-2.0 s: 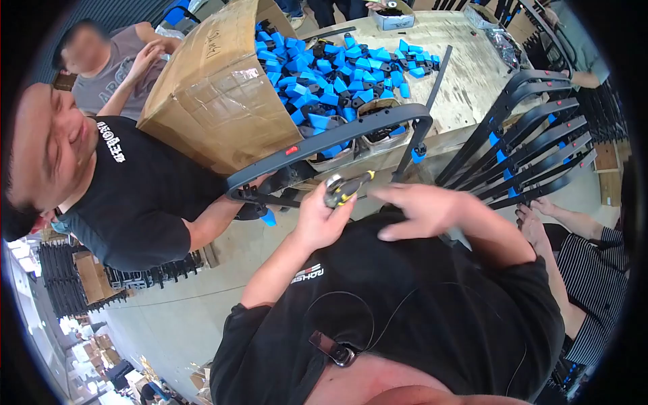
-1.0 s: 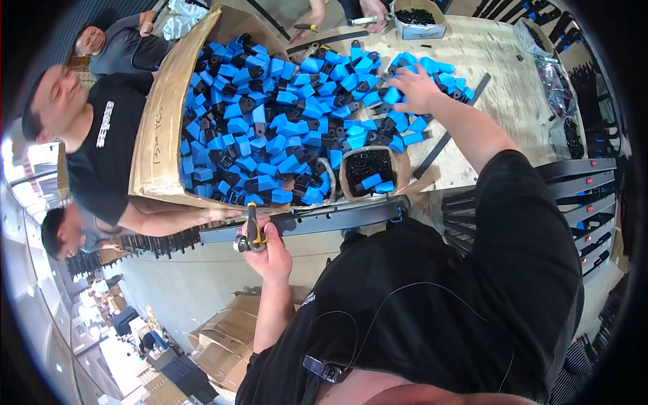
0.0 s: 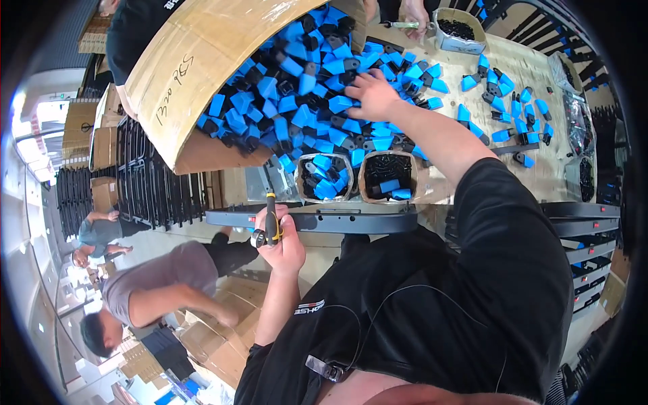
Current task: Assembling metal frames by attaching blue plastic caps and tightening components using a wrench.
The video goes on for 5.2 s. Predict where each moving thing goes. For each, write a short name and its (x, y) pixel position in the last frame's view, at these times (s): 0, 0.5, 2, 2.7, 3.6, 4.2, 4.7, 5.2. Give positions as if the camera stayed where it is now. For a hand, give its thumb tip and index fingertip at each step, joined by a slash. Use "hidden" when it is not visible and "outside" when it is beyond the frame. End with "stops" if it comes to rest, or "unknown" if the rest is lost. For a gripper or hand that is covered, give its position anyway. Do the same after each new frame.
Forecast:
ratchet wrench and yellow-black screwdriver: (269, 224) (272, 222) (278, 220) (274, 218) (268, 215) (266, 207) (266, 210) (266, 214)
pile of blue and black plastic caps: (339, 99) (360, 98) (374, 101) (414, 116) (425, 121) (449, 117) (459, 111) (468, 100)
right hand: (353, 113)/(352, 95) (380, 98)/(375, 81) (357, 121)/(340, 97) (488, 108)/(498, 91) (505, 96)/(519, 87) (451, 121)/(465, 100) (438, 107)/(457, 84) (434, 103)/(452, 79)

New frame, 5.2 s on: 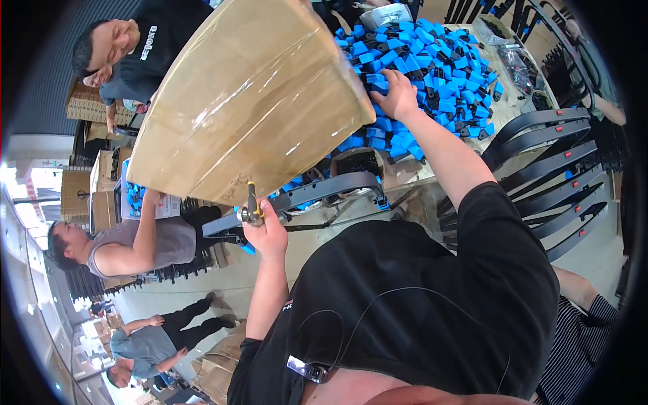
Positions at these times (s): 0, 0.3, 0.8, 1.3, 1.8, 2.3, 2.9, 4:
ratchet wrench and yellow-black screwdriver: (251, 208) (250, 206) (248, 212) (252, 204) (259, 211) (285, 253) (300, 241) (372, 221)
pile of blue and black plastic caps: (415, 91) (410, 87) (378, 97) (373, 94) (363, 107) stops
left hand: (264, 203)/(266, 202) (262, 203)/(265, 201) (262, 204)/(265, 202) (266, 201)/(267, 200) (272, 214)/(265, 206) (287, 262)/(287, 252) (299, 257)/(300, 249) (232, 240)/(231, 236)
right hand: (375, 95)/(384, 72) (367, 108)/(373, 81) (372, 111)/(374, 89) (373, 118)/(374, 97) (407, 130)/(409, 122) (352, 252)/(355, 242) (304, 240)/(298, 232) (363, 226)/(371, 231)

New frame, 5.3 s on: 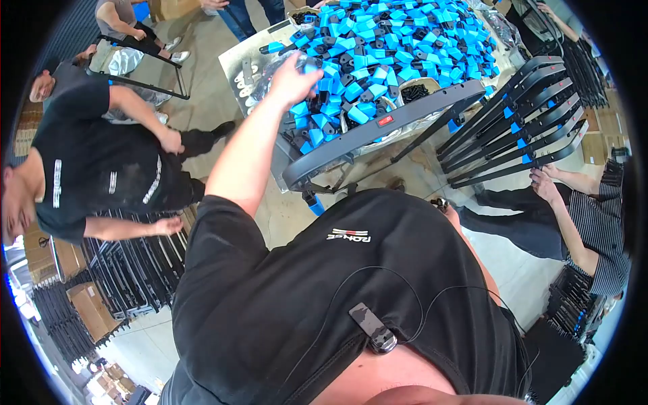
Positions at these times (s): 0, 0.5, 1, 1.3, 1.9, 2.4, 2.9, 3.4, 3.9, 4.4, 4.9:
ratchet wrench and yellow-black screwdriver: (440, 205) (441, 208) (442, 211) (443, 217) (444, 227) (448, 231) (450, 234) (451, 237) (448, 232) (430, 231) (432, 223)
blue plastic cap: hidden hidden hidden hidden hidden hidden hidden (316, 120) (318, 85) hidden hidden
left hand: (321, 73)/(300, 56) (327, 140)/(312, 113) (330, 138)/(333, 121) (314, 120)/(317, 104) (331, 145)/(329, 132) (323, 133)/(316, 123) (317, 132)/(316, 122) (304, 127)/(308, 118) (305, 92)/(304, 84) (331, 79)/(330, 70) (377, 169)/(385, 115)
right hand: (432, 208)/(435, 209) (434, 223)/(436, 222) (436, 218)/(442, 217) (431, 225)/(438, 227) (435, 230)/(441, 231) (440, 235)/(446, 237) (442, 246)/(449, 249) (443, 240)/(449, 241) (442, 236)/(446, 235) (424, 233)/(429, 230) (425, 226)/(430, 226)

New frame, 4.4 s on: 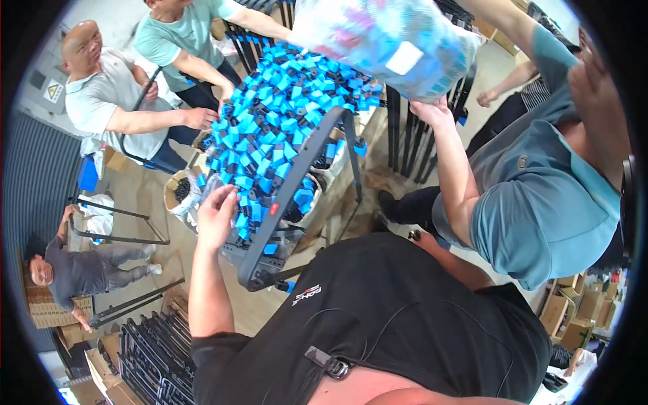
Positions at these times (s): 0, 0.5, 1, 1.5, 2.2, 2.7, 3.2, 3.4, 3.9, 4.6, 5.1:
ratchet wrench and yellow-black screwdriver: (414, 236) (410, 228) (412, 230) (409, 228) (401, 228) (385, 227) (384, 230) (381, 231) (406, 239) (396, 229) (398, 226)
left hand: (230, 202)/(228, 193) (291, 247)/(266, 209) (289, 243)/(265, 211) (287, 241)/(264, 210) (288, 240)/(266, 211) (286, 243)/(263, 214) (281, 239)/(263, 208) (272, 240)/(255, 209) (275, 230)/(253, 199) (283, 233)/(261, 209) (286, 234)/(264, 212)
right hand: (409, 242)/(413, 235) (405, 236)/(412, 231) (410, 238)/(415, 234) (408, 237)/(411, 231) (398, 235)/(404, 230) (383, 234)/(389, 226) (386, 241)/(387, 236) (381, 240)/(383, 237) (401, 247)/(403, 247) (393, 237)/(398, 230) (395, 234)/(400, 228)

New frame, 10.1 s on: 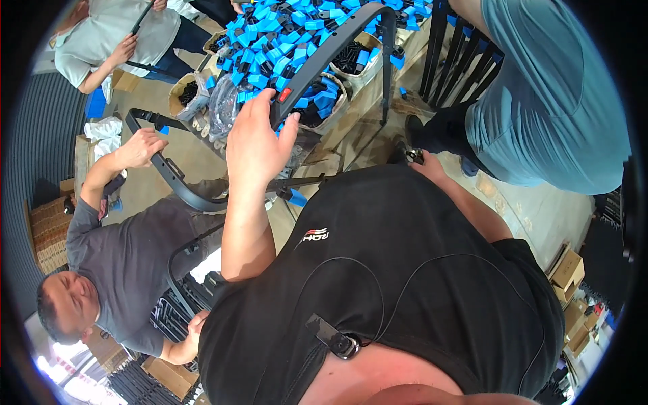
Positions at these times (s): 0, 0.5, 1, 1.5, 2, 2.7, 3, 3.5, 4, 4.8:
ratchet wrench and yellow-black screwdriver: (414, 156) (414, 147) (406, 134) (422, 129) (420, 143) (424, 140) (424, 137) (428, 144) (433, 150) (441, 144)
left hand: (295, 118)/(271, 95) (252, 122)/(234, 114) (264, 116)/(258, 116) (253, 110)/(245, 115) (257, 112)/(248, 115) (266, 108)/(255, 111) (267, 107)/(254, 109) (270, 107)/(259, 111) (269, 110)/(258, 112) (250, 113)/(240, 117)
right hand: (410, 164)/(415, 155) (409, 157)/(414, 147) (405, 145)/(406, 133) (420, 139)/(422, 131) (418, 150)/(423, 145) (420, 149)/(426, 143) (421, 150)/(424, 143) (420, 154)/(423, 150) (430, 159)/(436, 154) (443, 154)/(445, 149)

